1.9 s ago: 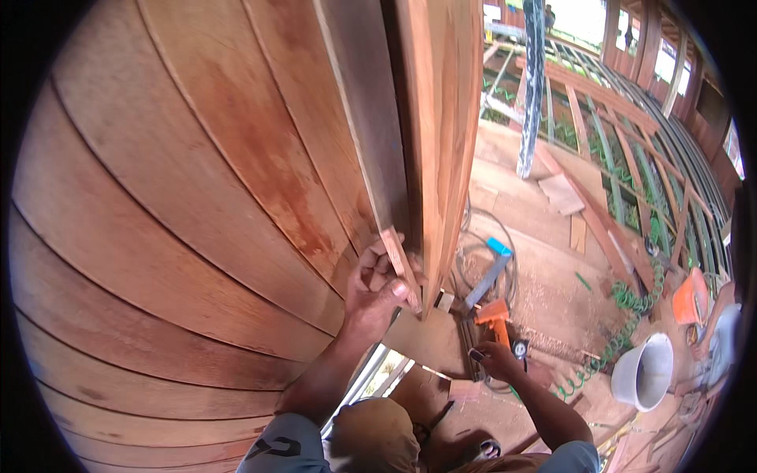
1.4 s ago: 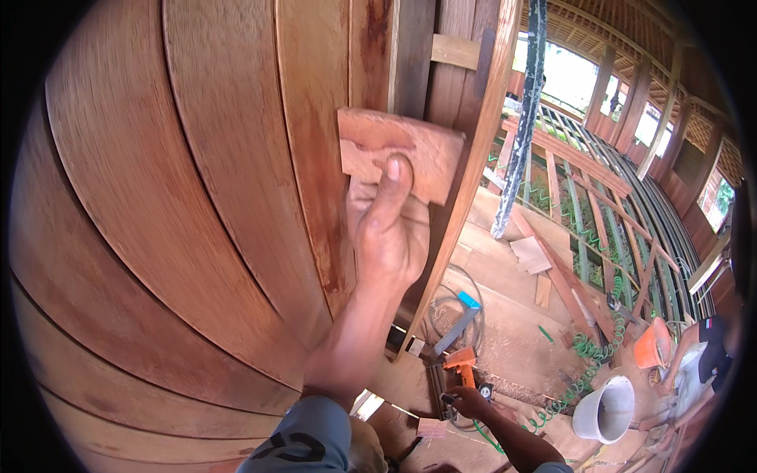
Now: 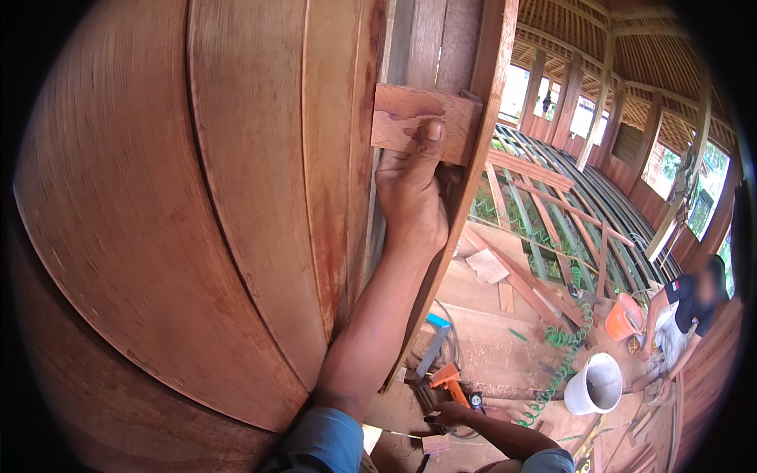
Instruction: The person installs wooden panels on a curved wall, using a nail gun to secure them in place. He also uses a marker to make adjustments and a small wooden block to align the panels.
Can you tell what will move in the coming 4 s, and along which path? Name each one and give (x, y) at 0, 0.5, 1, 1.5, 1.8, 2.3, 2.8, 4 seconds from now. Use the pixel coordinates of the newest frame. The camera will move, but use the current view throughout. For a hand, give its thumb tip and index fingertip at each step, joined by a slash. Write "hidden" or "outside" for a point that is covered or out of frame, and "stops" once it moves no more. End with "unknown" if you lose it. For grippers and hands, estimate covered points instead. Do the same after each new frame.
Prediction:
small wooden block with dark stain: (425, 123) (426, 122) (418, 123) (379, 121) (381, 128) (403, 131) (415, 130) (413, 129)
left hand: (435, 126)/(428, 111) (439, 129)/(426, 109) (418, 130)/(422, 111) (384, 132)/(396, 119) (394, 138)/(391, 122) (413, 139)/(411, 122) (423, 136)/(427, 128) (417, 133)/(428, 133)
right hand: (431, 420)/(429, 414) (428, 424)/(431, 418) (413, 455)/(409, 444) (416, 457)/(413, 449) (410, 452)/(407, 446) (440, 357)/(441, 338) (405, 243)/(488, 155) (393, 259)/(483, 153)

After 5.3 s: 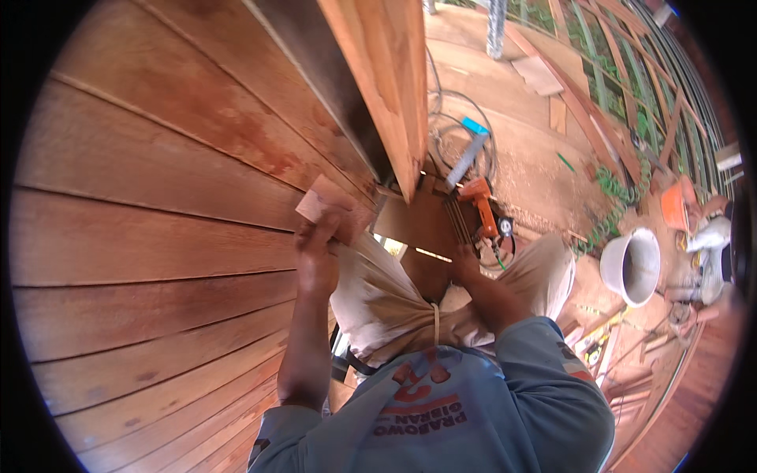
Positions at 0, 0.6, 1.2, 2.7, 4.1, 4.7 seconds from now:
small wooden block with dark stain: (332, 209) (345, 161) outside outside outside outside
left hand: (331, 215)/(332, 207) (342, 172)/(341, 151) outside outside outside outside
right hand: (453, 272)/(453, 266) (458, 290)/(451, 282) (528, 89)/(553, 25) unknown

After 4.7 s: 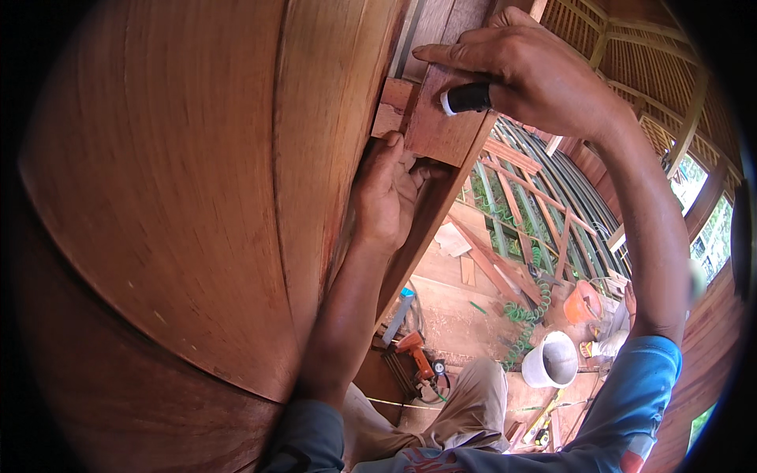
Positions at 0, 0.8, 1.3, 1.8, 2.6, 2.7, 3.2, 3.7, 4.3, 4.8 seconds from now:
small wooden block with dark stain: (394, 110) (420, 135) (467, 250) (497, 284) (484, 318) (481, 323) (441, 353) (460, 335) (493, 332) (559, 219)
small plain wooden block: (447, 116) (484, 87) (513, 180) (506, 218) (422, 123) stops
left hand: (392, 136)/(412, 127) (378, 154)/(393, 146) (437, 253)/(449, 228) (472, 276)/(479, 254) (408, 129)/(407, 113) (408, 130)/(406, 113) (413, 129)/(408, 111) (412, 129)/(409, 114) (413, 125)/(413, 115) (410, 128)/(411, 121)
right hand: (454, 108)/(428, 64) (528, 113)/(539, 59) (534, 213)/(538, 193) (534, 240)/(543, 232) (500, 279)/(493, 273) (490, 289)/(480, 284) (445, 347)/(438, 344) (467, 334)/(473, 322) (498, 325)/(509, 319) (560, 210)/(573, 184)

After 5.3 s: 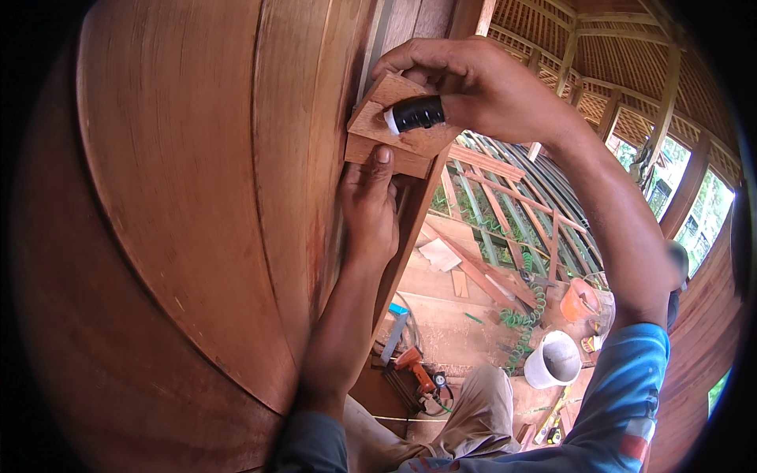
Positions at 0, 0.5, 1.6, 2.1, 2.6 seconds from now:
small wooden block with dark stain: (400, 116) (395, 120) (469, 114) (433, 156) (406, 136)
small plain wooden block: (388, 156) (388, 158) (387, 138) (377, 135) (360, 135)
left hand: (384, 149)/(380, 136) (381, 157)/(381, 140) (385, 155)/(383, 137) (373, 157)/(382, 141) (367, 157)/(384, 138)
right hand: (412, 111)/(383, 76) (406, 101)/(368, 71) (487, 136)/(508, 64) (442, 176)/(472, 126) (445, 119)/(434, 95)

